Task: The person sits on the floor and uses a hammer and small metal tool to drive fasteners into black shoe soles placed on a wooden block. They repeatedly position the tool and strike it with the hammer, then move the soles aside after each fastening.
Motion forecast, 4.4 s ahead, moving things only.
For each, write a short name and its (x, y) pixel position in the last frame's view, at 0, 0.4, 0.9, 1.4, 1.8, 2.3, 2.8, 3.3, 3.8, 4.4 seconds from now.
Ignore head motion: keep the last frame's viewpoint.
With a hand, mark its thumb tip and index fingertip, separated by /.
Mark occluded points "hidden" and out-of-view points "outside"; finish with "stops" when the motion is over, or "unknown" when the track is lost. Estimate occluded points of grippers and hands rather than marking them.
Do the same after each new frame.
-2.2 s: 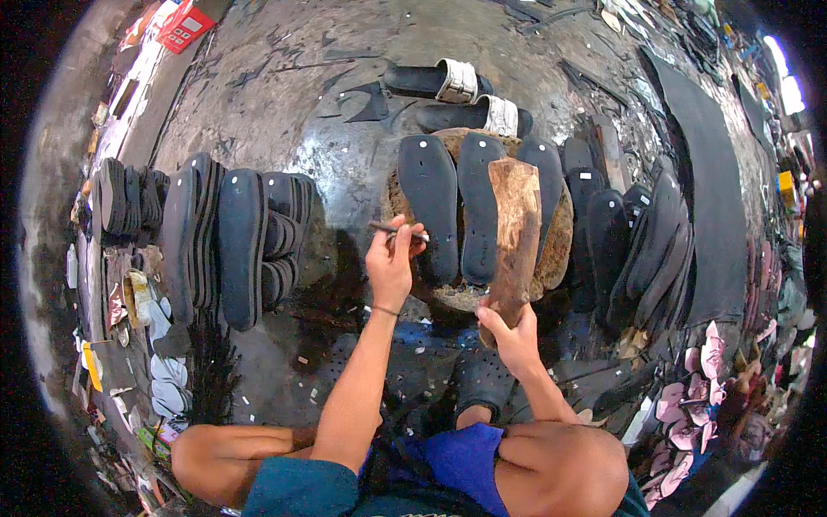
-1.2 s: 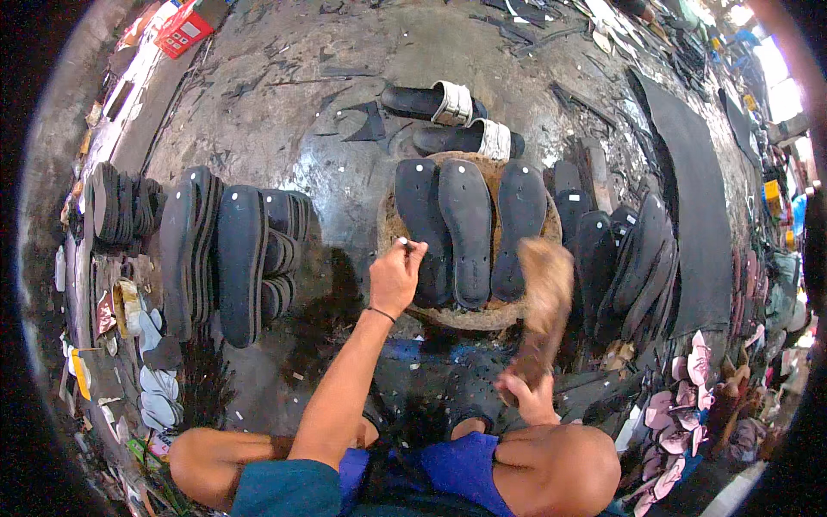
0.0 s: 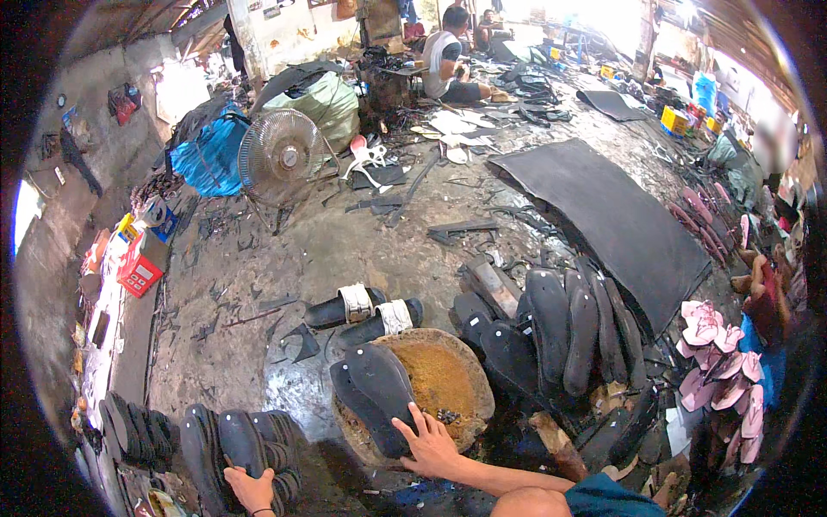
wooden club mallet: (558, 443) (558, 443) (558, 443) (558, 443) (558, 443) (558, 443) (569, 451) (500, 407) (480, 373) (446, 387)
small metal punch: (229, 463) (261, 457) (309, 446) (364, 428) (383, 428) (410, 437) (371, 442) (351, 388) (370, 383) (412, 426)
black shoe sole: (385, 388) (362, 384) (572, 332) hidden hidden hidden hidden hidden hidden hidden
black shoe sole: (242, 452) (303, 413) (372, 411) (373, 404) (379, 407) stops
left hand: (272, 470)/(240, 470) (324, 436)/(297, 431) (385, 427)/(362, 426) (388, 422)/(383, 413) (411, 431)/(381, 429) (427, 437)/(422, 430) (372, 439)/(371, 433) (359, 384)/(356, 382) (375, 396)/(371, 393) (422, 424)/(424, 418)
right hand: (408, 454)/(394, 419) (389, 451)/(379, 418) (568, 398)/(590, 359) (444, 415)/(453, 388) (435, 430)/(453, 396) (440, 440)/(442, 449) (569, 486)/(587, 462) (490, 462)/(497, 444) (426, 427)/(427, 401) (437, 427)/(441, 422)

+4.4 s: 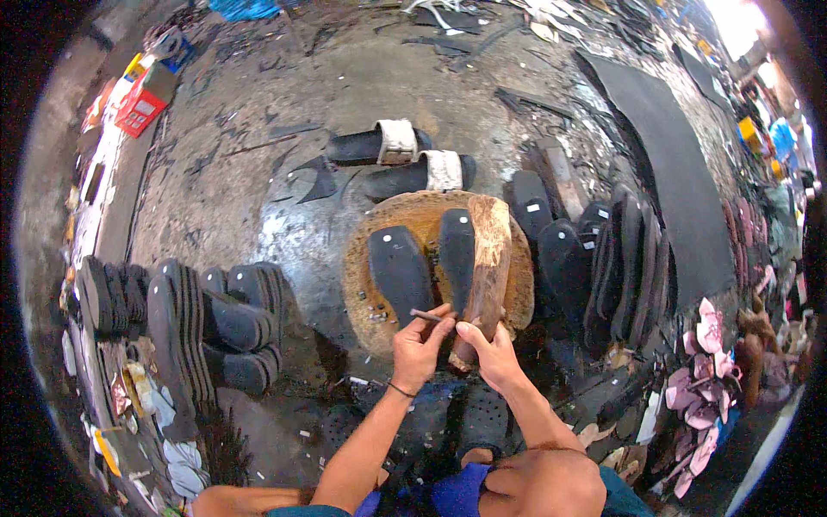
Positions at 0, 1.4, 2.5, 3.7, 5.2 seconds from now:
wooden club mallet: (485, 278) (507, 280) (660, 301) (537, 315) (545, 299)
small metal punch: (432, 317) (450, 308) (458, 284) (426, 286) (407, 300)
left hand: (446, 317)/(448, 310) (461, 309)/(459, 300) (471, 294)/(464, 285) (439, 287)/(437, 283) (426, 305)/(420, 299)
right hand: (462, 325)/(464, 318) (486, 331)/(480, 328) (576, 404)/(594, 352) (509, 381)/(521, 364) (510, 383)/(520, 353)

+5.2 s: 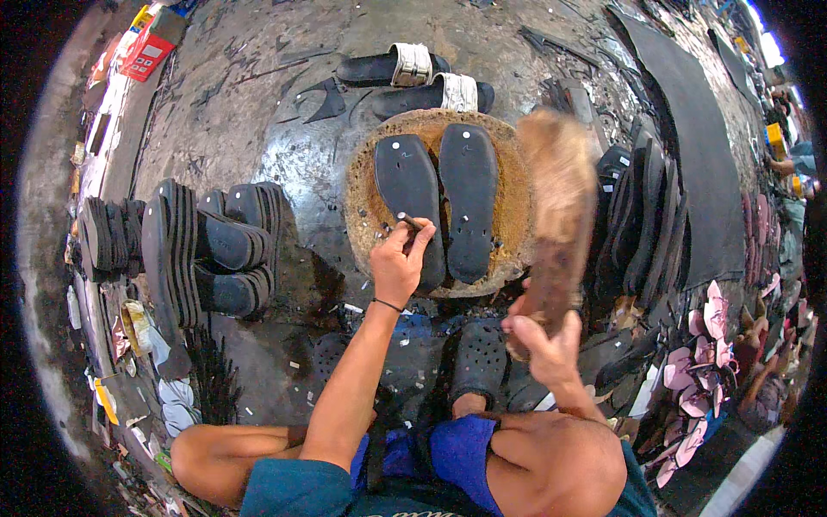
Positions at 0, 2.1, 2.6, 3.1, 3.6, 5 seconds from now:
wooden club mallet: (558, 233) (555, 343) (567, 328) stops
small metal punch: (410, 222) (348, 223) hidden hidden hidden (438, 260)
black shoe sole: (468, 200) (468, 200) (406, 212) (631, 197) hidden hidden
black shoe sole: hidden hidden hidden hidden (429, 205) (400, 203)
black shoe sole: hidden hidden hidden hidden (449, 209) (477, 197)
black shoe sole: hidden hidden hidden hidden (391, 197) (314, 244)
black shoe sole: hidden hidden hidden hidden (407, 193) (335, 230)
left hand: (430, 229)/(424, 223) (357, 216)/(365, 216) (167, 263)/(140, 261) (177, 259)/(150, 256) (417, 248)/(396, 219) (456, 269)/(454, 248)
right hand: (514, 320)/(526, 289) (527, 369)/(547, 349) (417, 299)/(426, 244) (592, 301)/(639, 259) (431, 262)/(445, 222) (466, 285)/(453, 297)

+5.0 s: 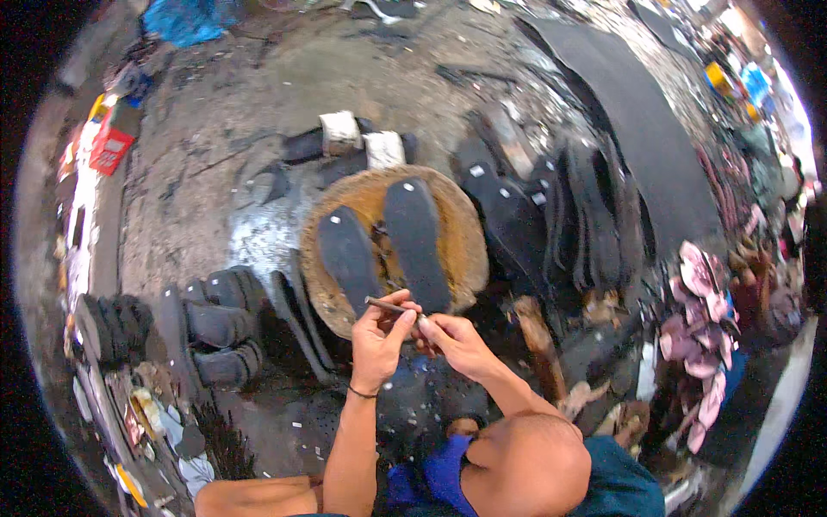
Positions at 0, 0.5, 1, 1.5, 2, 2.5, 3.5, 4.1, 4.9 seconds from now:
wooden club mallet: (540, 346) (540, 346) (536, 343) (638, 267) (382, 254) (487, 237) (447, 231) (506, 276) (501, 270)
small metal punch: (392, 306) (356, 299) (320, 232) (335, 225) (297, 237) (381, 201) (387, 196) (403, 257) (403, 257)
left hand: (408, 311)/(404, 293) (360, 297)/(362, 287) (330, 226)/(327, 222) (347, 229)/(338, 223) (297, 227)/(315, 232) (384, 192)/(388, 192) (387, 183)/(391, 195) (410, 251)/(411, 247) (412, 246)/(412, 252)
right hand: (422, 323)/(415, 335) (516, 338)/(513, 338) (515, 392)/(542, 371) (559, 365)/(584, 246) (381, 293)/(385, 290) (463, 293)/(472, 279) (437, 270)/(437, 272) (485, 335)/(491, 323) (482, 328)/(478, 318)

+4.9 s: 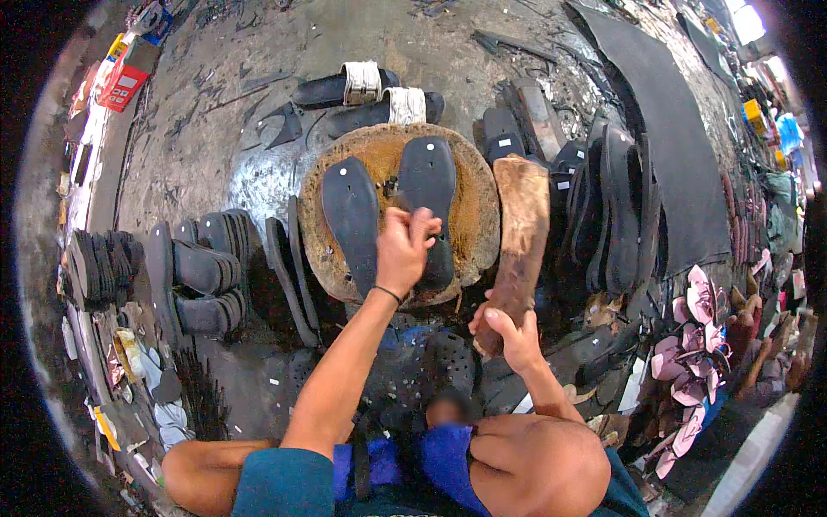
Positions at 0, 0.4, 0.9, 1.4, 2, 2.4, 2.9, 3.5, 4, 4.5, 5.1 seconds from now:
wooden club mallet: (517, 252) (498, 261) (666, 260) (461, 262) (466, 250) (686, 311) (443, 242) (438, 251) (626, 364) (527, 330) (492, 312)
small metal punch: (413, 220) (393, 250) (404, 226) (382, 226) (349, 249) (371, 241) (332, 255) (329, 258) (351, 257) (318, 250) (270, 285)
black shoe sole: (428, 203) (428, 203) (428, 203) (428, 203) (428, 203) (428, 203) (428, 203) (428, 203) (428, 203) (428, 203) (367, 220)
black shoe sole: (287, 280) (287, 280) (287, 280) (287, 280) (287, 280) (287, 280) (287, 280) (287, 280) (287, 280) (287, 280) (279, 254)
black shoe sole: (300, 262) (300, 262) (300, 262) (300, 262) (300, 262) (300, 262) (300, 262) (300, 262) (300, 262) (300, 262) (299, 243)
left hand: (426, 209)/(424, 216) (400, 248)/(400, 240) (419, 233)/(414, 231) (389, 221)/(400, 227) (356, 246)/(356, 241) (387, 246)/(379, 243) (338, 244)/(350, 246) (336, 254)/(333, 248) (366, 261)/(355, 254) (319, 244)/(331, 250) (309, 293)/(282, 293)
right hand: (485, 311)/(482, 299) (474, 303)/(477, 296) (563, 354)/(582, 271) (459, 308)/(457, 305) (449, 314)/(457, 295) (616, 391)/(598, 273) (439, 296)/(431, 291) (431, 317)/(438, 308) (522, 407)/(561, 282) (519, 376)/(539, 353) (374, 307)/(378, 253)

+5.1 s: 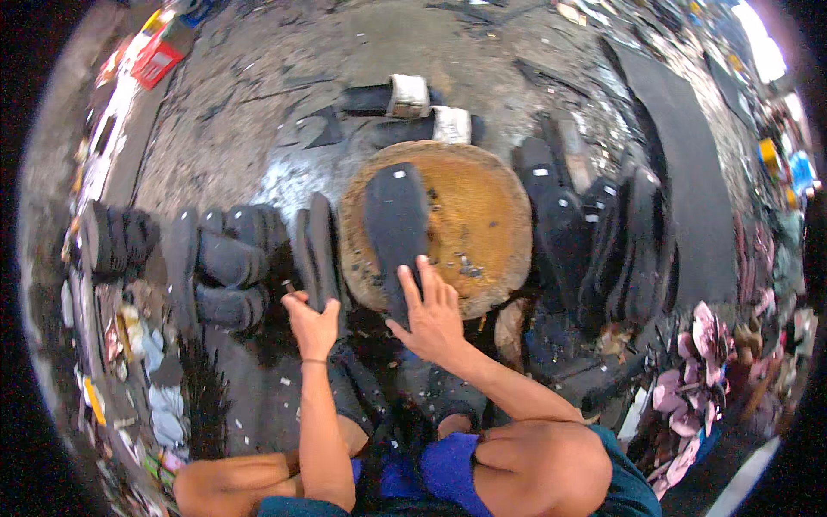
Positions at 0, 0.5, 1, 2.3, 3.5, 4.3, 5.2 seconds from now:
wooden club mallet: (512, 333) (512, 333) (512, 333) (505, 277) (504, 234) (684, 323) (512, 242)
small metal punch: (291, 288) (382, 273) (371, 264) (369, 197) (408, 233) (448, 179) (341, 237)
black shoe sole: (398, 235) (556, 167) stops
black shoe sole: (305, 258) (414, 235) (380, 232) (392, 231) stops
black shoe sole: (324, 249) (433, 235) (435, 221) (448, 226) stops
left hand: (330, 301)/(303, 298) (431, 287)/(391, 275) (407, 271)/(371, 264) (383, 197)/(380, 197) (414, 229)/(418, 221) (459, 191)/(450, 180) (366, 233)/(364, 226)
right hand: (396, 320)/(407, 268) (481, 313)/(515, 267) (434, 287)/(455, 253) (478, 353)/(497, 322) (475, 275)/(482, 272) (533, 290)/(554, 241) (489, 294)/(496, 281)

